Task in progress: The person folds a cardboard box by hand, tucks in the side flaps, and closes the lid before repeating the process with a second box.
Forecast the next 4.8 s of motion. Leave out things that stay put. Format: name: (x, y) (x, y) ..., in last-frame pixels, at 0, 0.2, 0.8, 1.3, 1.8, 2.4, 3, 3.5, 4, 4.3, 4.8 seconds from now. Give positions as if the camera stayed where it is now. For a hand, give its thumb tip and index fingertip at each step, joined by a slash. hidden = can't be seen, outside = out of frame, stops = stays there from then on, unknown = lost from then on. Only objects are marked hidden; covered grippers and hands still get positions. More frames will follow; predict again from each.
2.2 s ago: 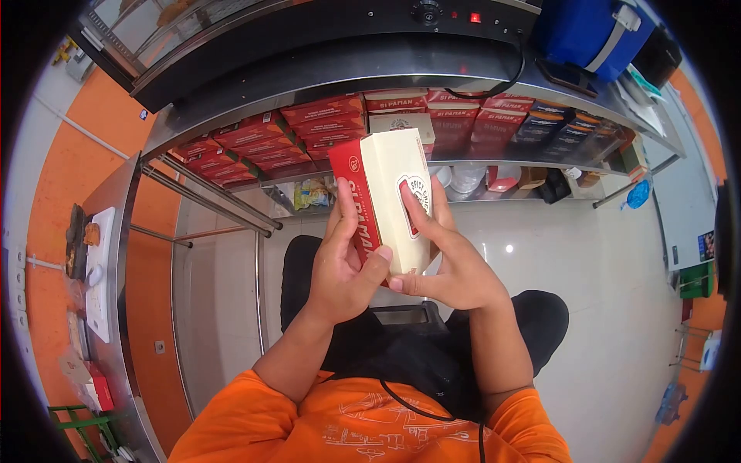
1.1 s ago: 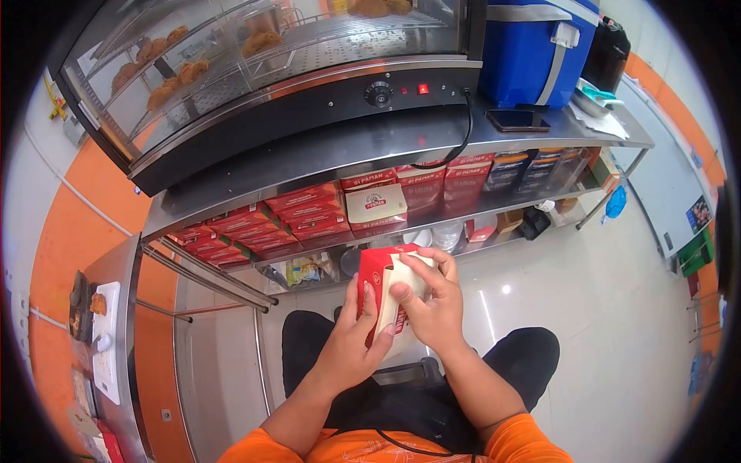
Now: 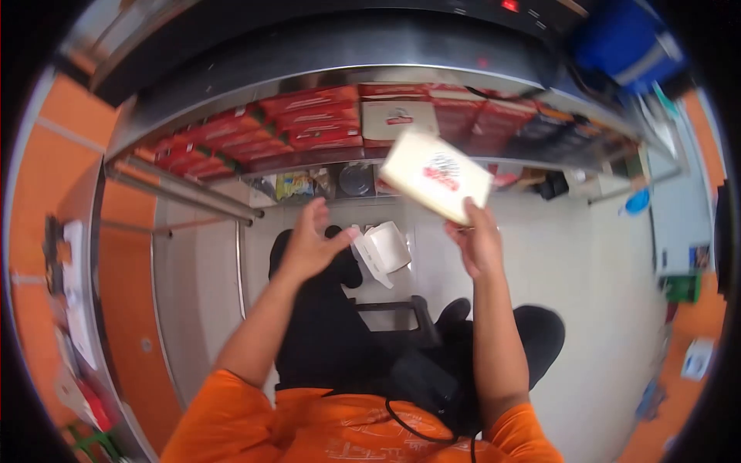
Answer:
red and cream cardboard box: (437, 176) (429, 126) (400, 110) stops
red and cream cardboard box: hidden hidden hidden hidden hidden hidden hidden (416, 367) (446, 261) (495, 200) (455, 223)
stack of unfolded cardboard boxes: (382, 251) (382, 251) (382, 251) (384, 250) (380, 248) (406, 230) (430, 246) (418, 276) (317, 267) (102, 312) (95, 401)
left hand: (346, 228)/(324, 204) (314, 235)/(300, 219) (306, 216)/(304, 211) (309, 211)/(307, 208) (318, 211)/(315, 209) (361, 211)/(354, 202) (431, 284)/(396, 239) (373, 348)/(397, 312) (263, 317)/(265, 284) (70, 380)/(54, 360) unknown
right hand: (465, 198)/(462, 192) (462, 140)/(457, 141) (365, 263)/(378, 256) (390, 253)/(391, 253) (365, 264)/(377, 256) (419, 244)/(421, 243) (457, 306)/(459, 289) (401, 387)/(402, 362) (527, 313)/(516, 273) (562, 284)/(540, 241) (530, 263)/(509, 235)

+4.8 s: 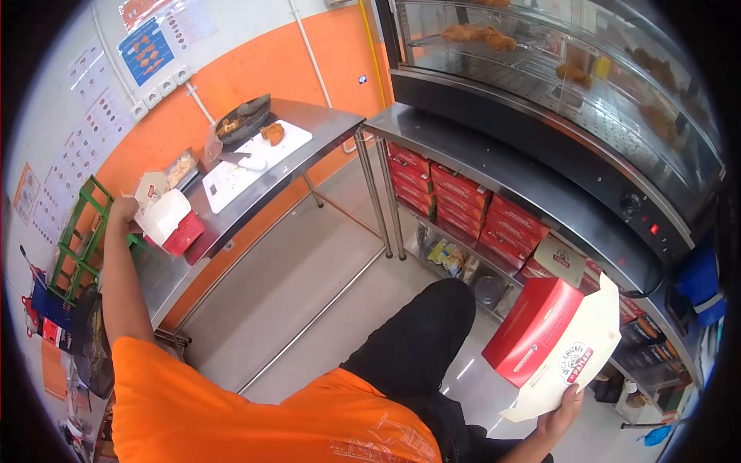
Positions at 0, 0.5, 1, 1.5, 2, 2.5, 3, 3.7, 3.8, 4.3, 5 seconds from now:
red and cream cardboard box: (553, 341) (555, 349) (523, 346) (515, 360) (506, 364) (515, 385) (499, 362) (500, 397) (504, 396) (487, 408) (536, 352)
stack of unfolded cardboard boxes: (170, 222) (185, 222) stops
left hand: (135, 201)/(141, 203) (157, 185)/(126, 182) (406, 343)/(419, 316) (479, 384)/(513, 359) (498, 332)/(500, 315) (503, 343)/(513, 321) (480, 315)/(480, 307) (488, 342)/(499, 325) (491, 344)/(505, 321) (472, 339)/(492, 315) (508, 333)/(532, 318)
right hand: (576, 386)/(574, 367) (574, 381)/(571, 366) (546, 375)/(548, 357) (520, 379)/(523, 360) (549, 372)/(565, 360) (547, 376)/(553, 369) (559, 371)/(549, 358) (529, 383)/(527, 368) (533, 382)/(530, 364) (534, 393)/(544, 371) (545, 393)/(584, 366)

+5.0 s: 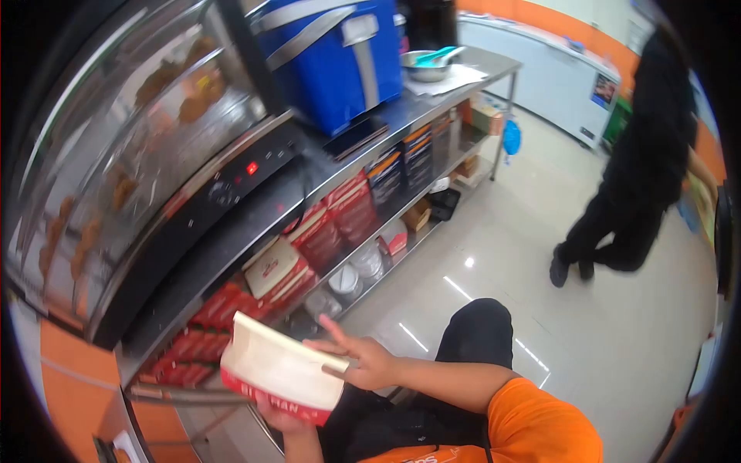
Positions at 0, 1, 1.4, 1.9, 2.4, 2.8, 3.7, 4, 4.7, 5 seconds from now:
red and cream cardboard box: (284, 370) (281, 368) (279, 368) (276, 371) (271, 371) (279, 372) (311, 356) (310, 355) (303, 343) (305, 355)
left hand: (257, 394)/(265, 354) (247, 376)/(264, 357) (243, 380)/(261, 359) (244, 381)/(259, 358) (243, 383)/(255, 360) (248, 383)/(274, 365) (294, 418)/(278, 400) (288, 387)/(270, 387) (296, 387)/(266, 370) (297, 395)/(256, 367)
right hand: (329, 369)/(315, 321) (327, 389)/(311, 373) (321, 387)/(307, 360) (320, 386)/(295, 364) (321, 385)/(304, 340) (321, 390)/(304, 346) (352, 296)/(330, 304) (348, 298)/(327, 306) (346, 309)/(332, 296) (349, 352)/(334, 311)

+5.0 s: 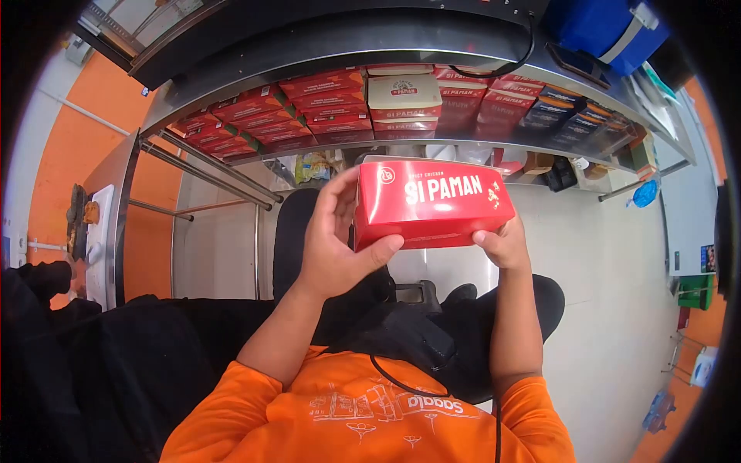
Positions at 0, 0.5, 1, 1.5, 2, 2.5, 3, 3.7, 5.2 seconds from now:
red and cream cardboard box: (431, 203) (385, 209) (390, 249) (396, 238) (400, 233) (395, 232) (391, 222) (433, 259) (435, 164)
left hand: (398, 244)/(362, 175) (366, 207)/(339, 165) (396, 270)/(374, 203) (396, 268)/(380, 203) (404, 253)/(390, 194) (386, 213)/(351, 162) (397, 223)/(344, 171) (409, 248)/(411, 199) (392, 173)/(394, 169)
right hand: (474, 236)/(476, 181) (420, 260)/(431, 221) (405, 298)/(412, 196) (406, 284)/(405, 218) (400, 284)/(408, 214) (413, 296)/(401, 211) (397, 289)/(394, 219) (454, 234)/(445, 212) (508, 187)/(509, 178)

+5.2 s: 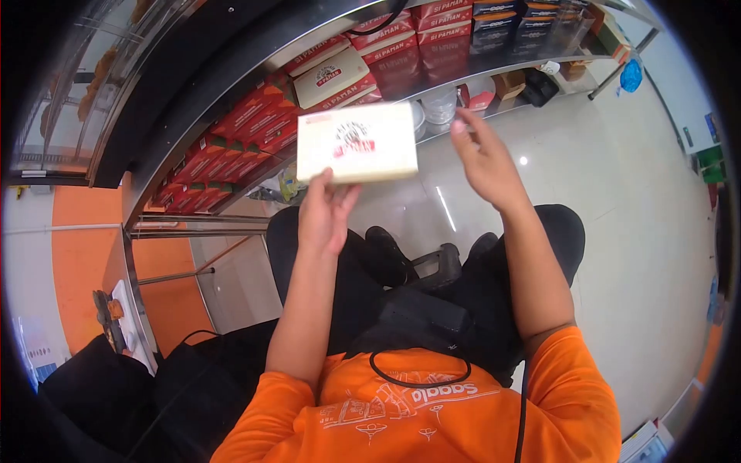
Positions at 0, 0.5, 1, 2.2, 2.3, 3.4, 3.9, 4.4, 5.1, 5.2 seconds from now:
red and cream cardboard box: (357, 142) (339, 68) (327, 67) (319, 70) stops
red and cream cardboard box: hidden hidden hidden hidden hidden hidden hidden (443, 174) (387, 201) (380, 205)
left hand: (328, 169)/(336, 161) (319, 75)/(326, 84) (302, 73)/(309, 78) (384, 344)/(377, 315) (350, 401)/(349, 375) outside unknown
right hand: (452, 128)/(458, 116) (449, 131)/(455, 121) (437, 138)/(443, 125) (430, 199)/(436, 184) (435, 201)/(440, 188) (459, 195)/(462, 191) (430, 187)/(434, 174) (439, 206)/(446, 152) (430, 162)/(420, 158) (425, 166)/(417, 162)

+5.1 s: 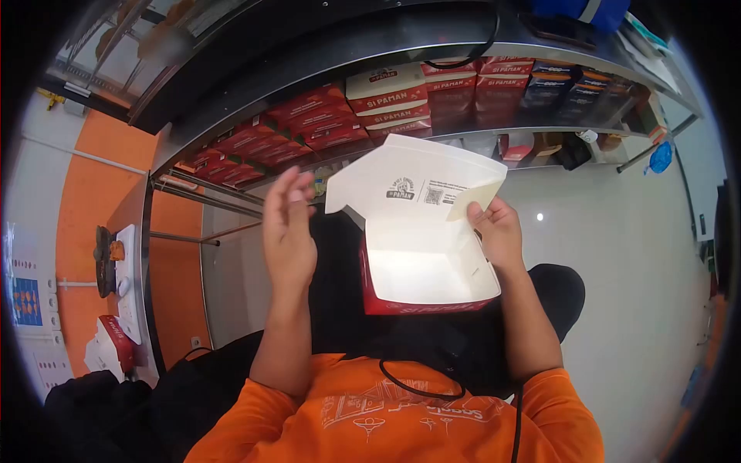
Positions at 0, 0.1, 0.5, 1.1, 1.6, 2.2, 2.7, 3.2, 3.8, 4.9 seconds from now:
red and cream cardboard box: (423, 226) (419, 228) (404, 269) (404, 304) (411, 308) (368, 229) (380, 206) (376, 210) (372, 211) (437, 202)
left hand: (298, 193)/(304, 178) (316, 195)/(326, 182) (371, 240)/(361, 203) (366, 272)/(365, 217) (355, 247)/(362, 215) (337, 224)/(369, 201) (329, 204)/(356, 190) (320, 202)/(350, 191) (329, 202)/(358, 191) (373, 250)/(363, 195)
right hand: (469, 201)/(461, 196) (463, 203)/(457, 198) (437, 237)/(432, 209) (439, 252)/(437, 211) (446, 238)/(445, 217) (423, 263)/(436, 205) (424, 245)/(431, 220) (417, 261)/(437, 232) (409, 262)/(416, 217) (508, 183)/(482, 175)

